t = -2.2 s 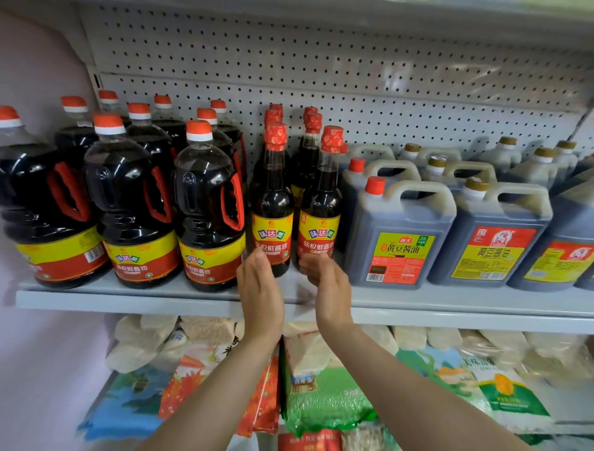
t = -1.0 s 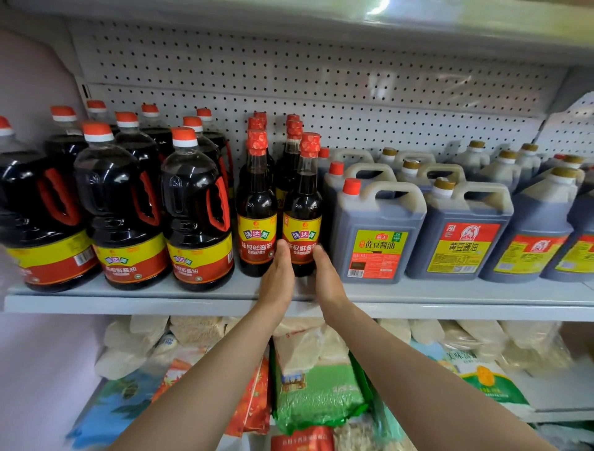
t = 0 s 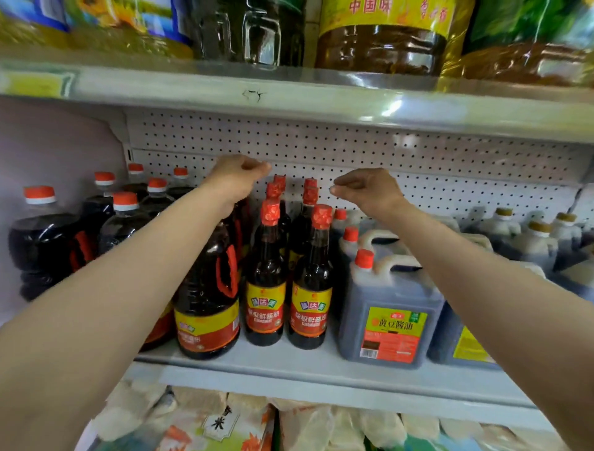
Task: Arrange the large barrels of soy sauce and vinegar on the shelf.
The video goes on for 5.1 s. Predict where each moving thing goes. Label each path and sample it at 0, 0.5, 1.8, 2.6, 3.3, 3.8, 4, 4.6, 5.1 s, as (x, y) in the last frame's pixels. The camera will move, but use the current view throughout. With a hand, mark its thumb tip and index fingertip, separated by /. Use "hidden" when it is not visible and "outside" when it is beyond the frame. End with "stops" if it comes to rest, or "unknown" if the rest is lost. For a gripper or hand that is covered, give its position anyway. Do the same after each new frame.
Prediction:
slim soy sauce bottle: (260, 241) (260, 241) (275, 246) (276, 247) hidden hidden hidden (274, 242) (274, 242)
left hand: (272, 162)/(266, 167) (293, 179)/(269, 184) (283, 194)/(271, 189) (285, 193)/(269, 187) (285, 205)/(275, 197) (281, 215)/(276, 201) (279, 213)/(275, 199) (243, 195)/(229, 179) (167, 193)/(159, 185)
right hand: (330, 192)/(334, 185) (304, 189)/(311, 188) (302, 193)/(318, 194) (303, 194)/(318, 196) (303, 205)/(318, 207) (306, 214)/(316, 203) (310, 214)/(317, 203) (305, 183)/(316, 171) (231, 181)/(247, 173)

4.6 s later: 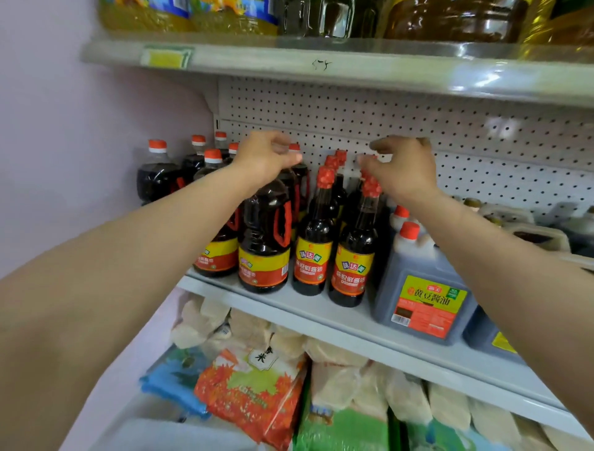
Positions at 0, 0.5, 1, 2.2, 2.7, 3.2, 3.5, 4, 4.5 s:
left hand: (303, 156)/(293, 143) (244, 149)/(239, 142) (252, 140)/(251, 136) (285, 150)/(286, 155) (284, 155)/(285, 154) (285, 153)/(285, 156) (286, 154)/(284, 156) (273, 147)/(278, 166) (265, 146)/(277, 167)
right hand: (359, 151)/(372, 142) (294, 143)/(309, 139) (271, 131)/(285, 132) (285, 151)/(297, 149) (290, 152)/(306, 148) (290, 153)/(304, 151) (285, 142)/(300, 137) (269, 149)/(283, 155) (274, 152)/(292, 158)

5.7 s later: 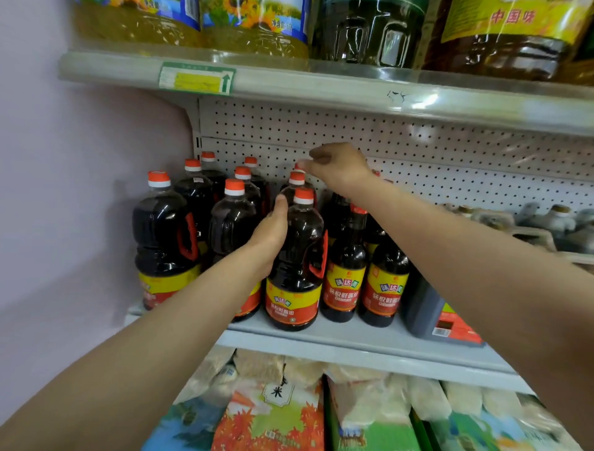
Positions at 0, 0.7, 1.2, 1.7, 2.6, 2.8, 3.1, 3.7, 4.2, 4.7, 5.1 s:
left hand: (282, 194)/(290, 211) (273, 282)/(270, 265) (275, 294)/(265, 275) (251, 293)/(258, 292) (223, 293)/(207, 270) (221, 293)/(206, 271) (220, 292)/(206, 273) (220, 294)/(205, 276) (144, 296)/(117, 284) (163, 296)/(151, 262) (169, 292)/(160, 259)
right hand: (298, 161)/(310, 154) (297, 285)/(314, 263) (294, 308)/(310, 282) (300, 306)/(315, 296) (235, 303)/(248, 289) (235, 306)/(247, 290) (237, 309)/(251, 292) (239, 312)/(251, 290) (198, 315)/(208, 300) (164, 298)/(184, 280) (173, 289)/(193, 275)

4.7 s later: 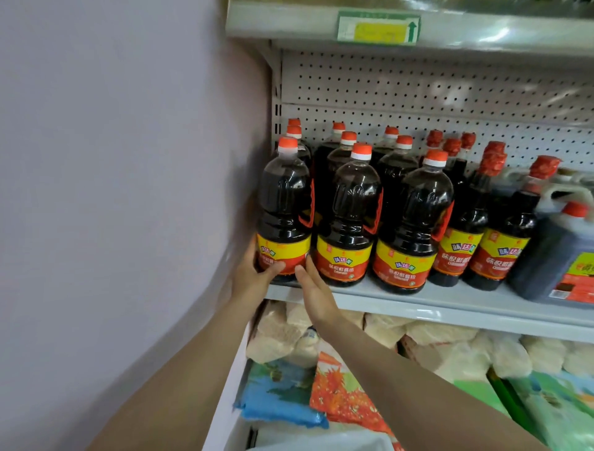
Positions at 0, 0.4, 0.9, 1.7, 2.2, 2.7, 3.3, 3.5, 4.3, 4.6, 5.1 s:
left hand: (288, 263)/(270, 231) (290, 259)/(273, 228) (285, 265)/(271, 238) (285, 264)/(272, 238) (328, 267)/(315, 254) (340, 269)/(319, 248) (291, 270)/(264, 240) (292, 272)/(272, 241) (370, 283)/(359, 265) (384, 274)/(360, 270) (370, 267)/(309, 248)
right hand: (296, 264)/(303, 248) (299, 256)/(306, 243) (293, 257)/(303, 243) (302, 263)/(303, 257) (352, 263)/(367, 256) (348, 268)/(366, 251) (303, 255)/(305, 247) (298, 256)/(300, 241) (426, 271)/(422, 279) (417, 267)/(430, 253) (405, 266)/(423, 248)

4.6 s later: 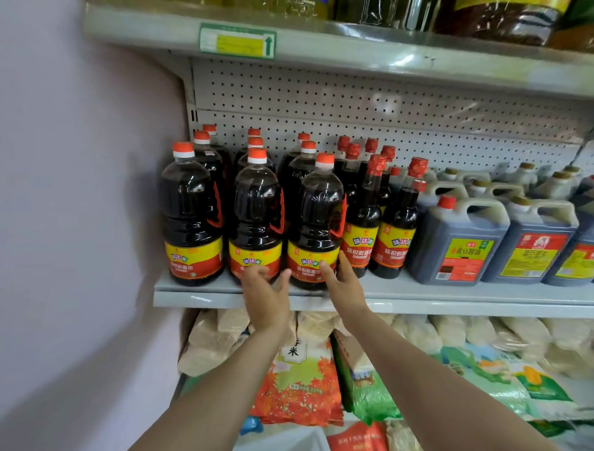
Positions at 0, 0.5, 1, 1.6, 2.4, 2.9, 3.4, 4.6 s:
left hand: (290, 270)/(269, 269) (282, 265)/(223, 251) (278, 267)/(228, 250) (273, 283)/(238, 277) (373, 268)/(337, 250) (370, 265)/(337, 251) (369, 263)/(339, 253) (371, 266)/(339, 257)
right hand: (320, 261)/(336, 247) (311, 262)/(331, 244) (310, 259)/(328, 246) (316, 265)/(327, 253) (390, 262)/(399, 258) (385, 259)/(399, 249) (385, 259)/(397, 249) (385, 263)/(392, 255)

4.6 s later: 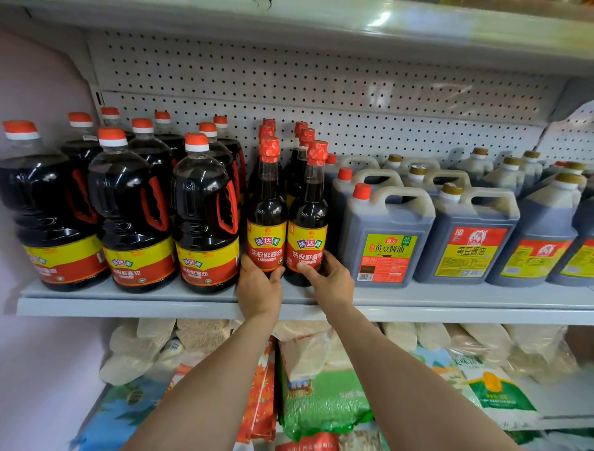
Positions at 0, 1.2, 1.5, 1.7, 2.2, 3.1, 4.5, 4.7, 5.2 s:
left hand: (283, 266)/(250, 256) (275, 278)/(245, 257) (255, 273)/(240, 257) (241, 223)/(229, 210) (260, 96)/(255, 108) (276, 131)/(263, 134) (274, 130)/(262, 134) (278, 115)/(255, 118) (266, 80)/(240, 82)
right hand: (297, 263)/(312, 252) (309, 275)/(332, 266) (330, 268)/(340, 267) (328, 214)/(336, 214) (327, 120)/(333, 124) (299, 135)/(310, 143) (300, 131)/(311, 128) (313, 123)/(326, 120) (383, 119)/(394, 132)

